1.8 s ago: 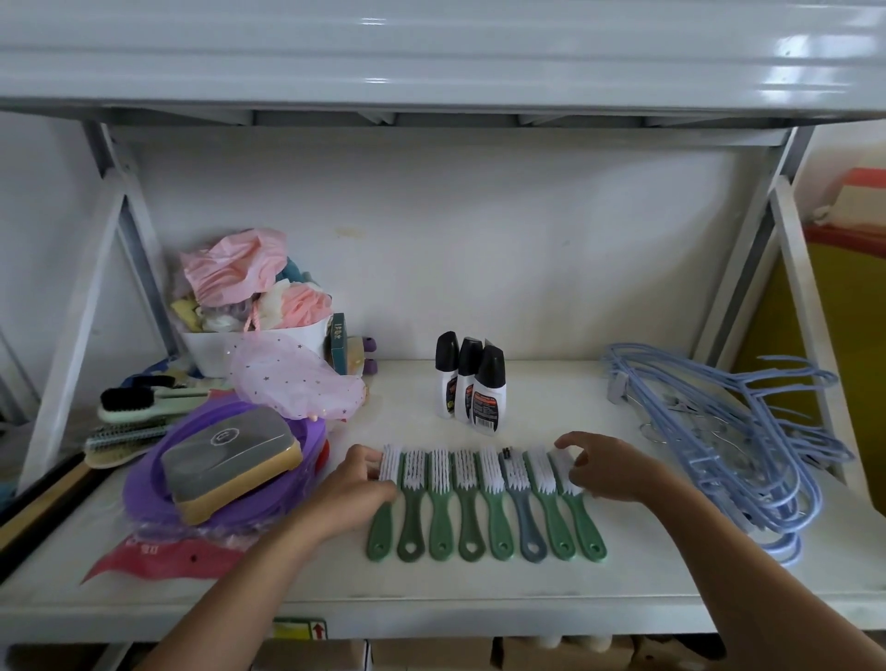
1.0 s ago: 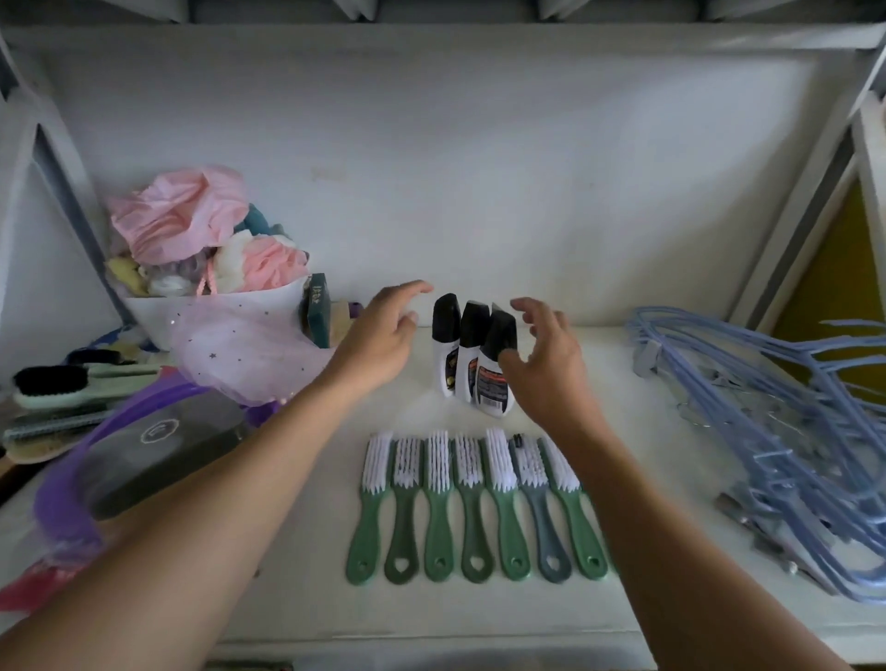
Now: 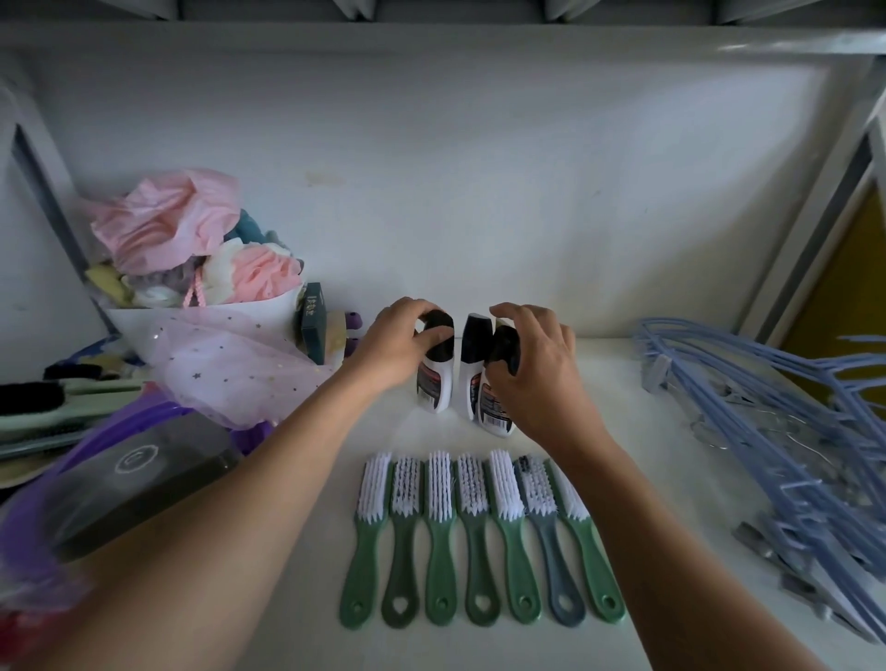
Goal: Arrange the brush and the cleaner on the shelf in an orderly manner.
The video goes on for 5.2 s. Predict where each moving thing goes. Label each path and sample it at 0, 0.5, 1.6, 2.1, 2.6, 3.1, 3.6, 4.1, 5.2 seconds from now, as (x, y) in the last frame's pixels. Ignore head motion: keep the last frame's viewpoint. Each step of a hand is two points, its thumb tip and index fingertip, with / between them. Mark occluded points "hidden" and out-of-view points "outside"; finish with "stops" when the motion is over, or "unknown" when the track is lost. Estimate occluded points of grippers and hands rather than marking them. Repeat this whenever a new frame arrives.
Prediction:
white bottle with black cap: (436, 361) (428, 363) (399, 378) (397, 380) (409, 380) stops
white bottle with black cap: (498, 382) (497, 386) (500, 383) (499, 387) (501, 391) (499, 390) (498, 387) (533, 384) (620, 395)
white bottle with black cap: (472, 367) (472, 367) (472, 367) (472, 367) (472, 367) (472, 367) (476, 364) (514, 362) (596, 368)
left hand: (448, 325)/(445, 318) (443, 342)/(422, 333) (413, 375)/(410, 326) (399, 392)/(394, 350) (413, 400)/(409, 362) stops
right hand: (505, 363)/(495, 308) (503, 376)/(491, 319) (520, 366)/(499, 325) (497, 363)/(495, 324) (481, 371)/(530, 304) (456, 334)/(496, 292) (476, 346)/(481, 316) (525, 339)/(534, 313) (594, 345)/(614, 311)

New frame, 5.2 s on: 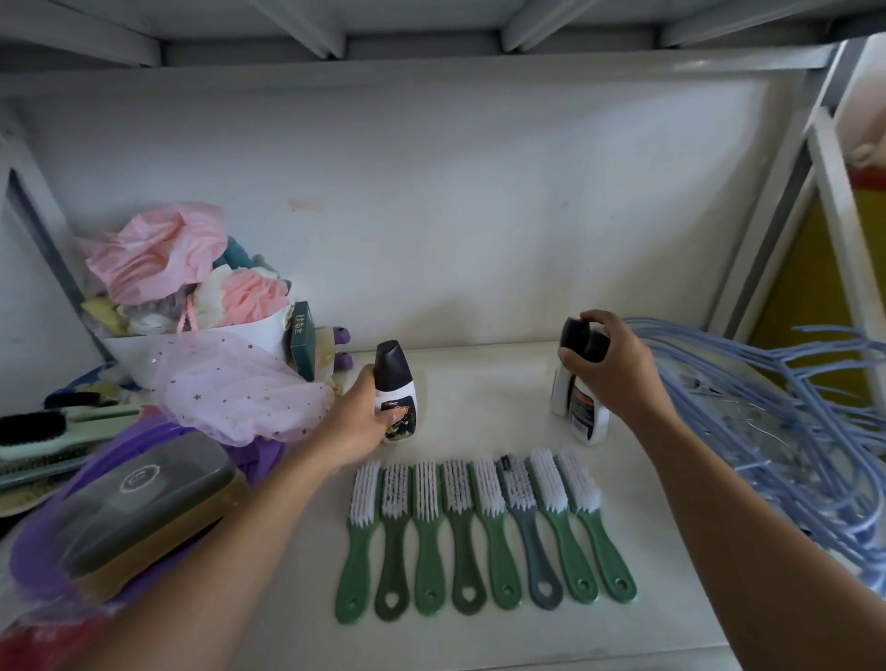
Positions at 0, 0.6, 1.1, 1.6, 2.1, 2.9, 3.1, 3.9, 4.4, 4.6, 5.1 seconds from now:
white bottle with black cap: (395, 392) (395, 392) (395, 394) (390, 389) (391, 389) (382, 387) (375, 386) stops
white bottle with black cap: (591, 393) (594, 392) (582, 395) (471, 390) (462, 391) (460, 390) (455, 392) (446, 383) (431, 379) stops
left hand: (399, 408)/(393, 373) (401, 408)/(391, 375) (399, 411)/(391, 376) (393, 405)/(388, 378) (398, 405)/(393, 379) (381, 410)/(382, 375) (369, 412)/(374, 378) (385, 406)/(378, 375) (394, 423)/(382, 384) (388, 420)/(373, 382) (379, 419)/(366, 379)
right hand: (564, 348)/(581, 315) (583, 349)/(587, 350) (562, 360)/(575, 354) (463, 354)/(467, 342) (444, 386)/(474, 354) (455, 406)/(453, 373) (446, 423)/(449, 390) (449, 416)/(456, 392) (438, 412)/(444, 387) stops

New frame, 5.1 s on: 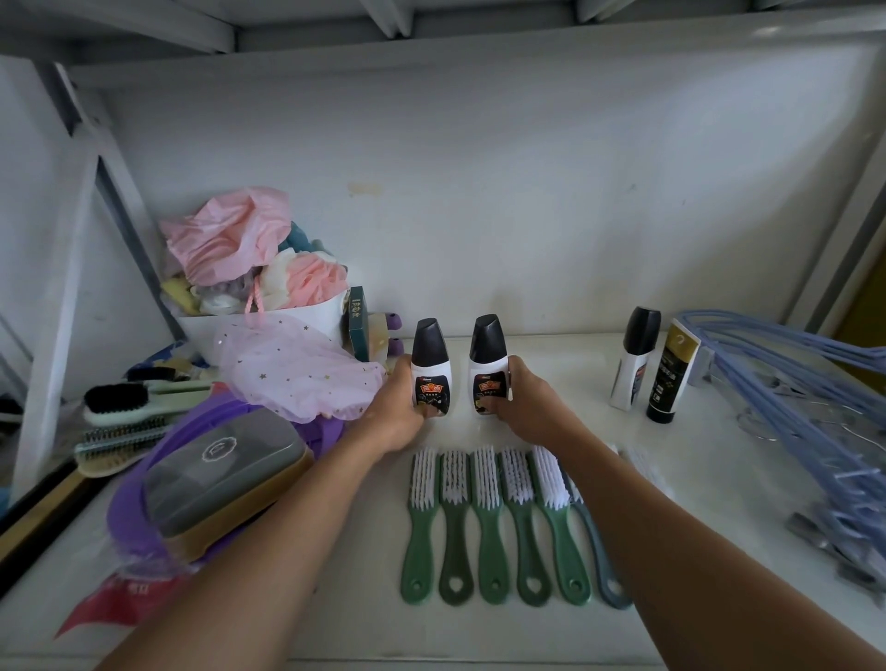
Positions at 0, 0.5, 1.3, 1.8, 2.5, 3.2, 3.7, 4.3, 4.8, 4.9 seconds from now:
white bottle with black cap: (634, 358) (634, 358) (634, 358) (633, 358) (631, 358) (570, 358) (548, 369) (550, 364) stops
left hand: (436, 405)/(423, 365) (438, 403)/(425, 364) (431, 404)/(423, 366) (410, 433)/(416, 404) (423, 423)/(427, 377) (429, 420)/(431, 381) (430, 420)/(435, 382) stops
right hand: (491, 398)/(498, 377) (485, 397)/(496, 383) (494, 393)/(500, 372) (612, 342)/(601, 308) (629, 343)/(637, 314) (575, 339)/(566, 304) (543, 372)/(549, 325) (553, 401)/(546, 361) (563, 404)/(552, 375) (560, 407)/(552, 377)

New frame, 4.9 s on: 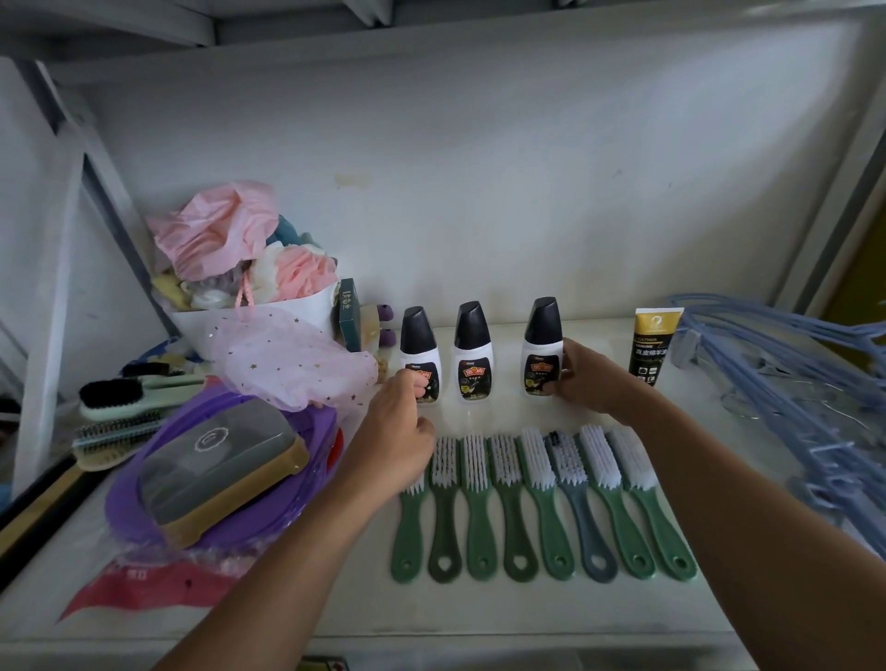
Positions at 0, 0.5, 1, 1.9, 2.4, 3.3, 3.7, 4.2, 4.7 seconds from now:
black and gold tube: (651, 349) (651, 349) (663, 353) (612, 353) (613, 351) (604, 356) stops
left hand: (418, 411)/(425, 373) (442, 412)/(451, 377) (457, 409)/(466, 374) (443, 412)/(453, 377) (462, 344)/(477, 333) (484, 327)/(481, 303) (492, 328)/(489, 304) (492, 332)/(487, 298) (421, 352)/(430, 321)
right hand: (548, 392)/(540, 363) (583, 396)/(583, 383) (637, 384)/(699, 348) (589, 387)/(600, 369) (592, 359)/(630, 334) (532, 319)/(537, 297) stops

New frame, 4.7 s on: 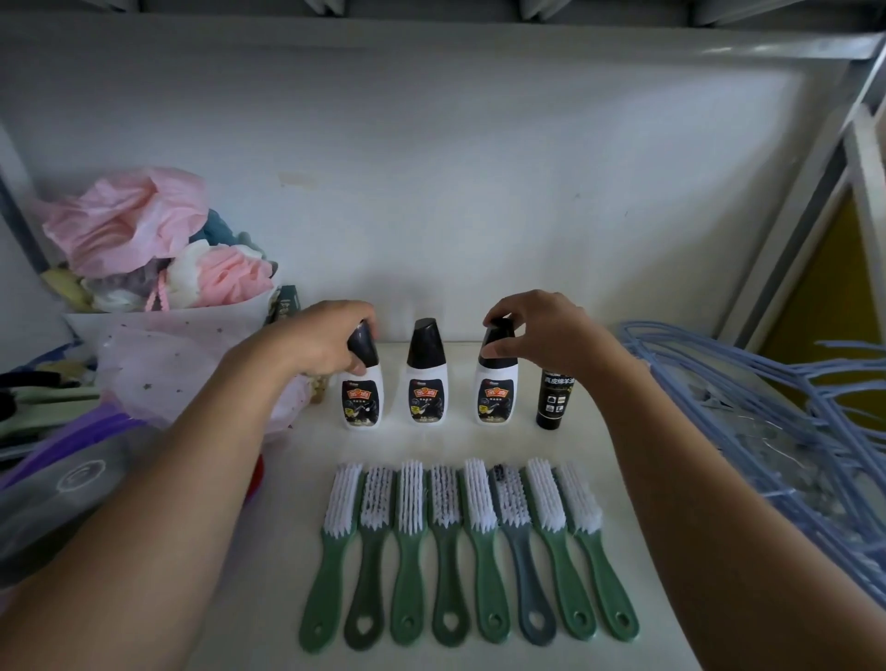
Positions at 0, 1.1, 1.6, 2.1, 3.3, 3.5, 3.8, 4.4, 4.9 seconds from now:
left hand: (360, 373)/(373, 338) (358, 366)/(370, 339) (357, 367)/(373, 340) (359, 369)/(373, 338) (432, 350)/(443, 325) (432, 350)/(443, 325) (432, 351)/(444, 326) (439, 357)/(446, 312) (433, 359)/(441, 313)
right hand: (483, 346)/(487, 321) (484, 348)/(486, 324) (485, 348)/(486, 324) (483, 351)/(485, 326) (566, 353)/(561, 343) (566, 348)/(562, 341) (570, 343)/(564, 339) (567, 348)/(561, 340) (487, 355)/(487, 319)

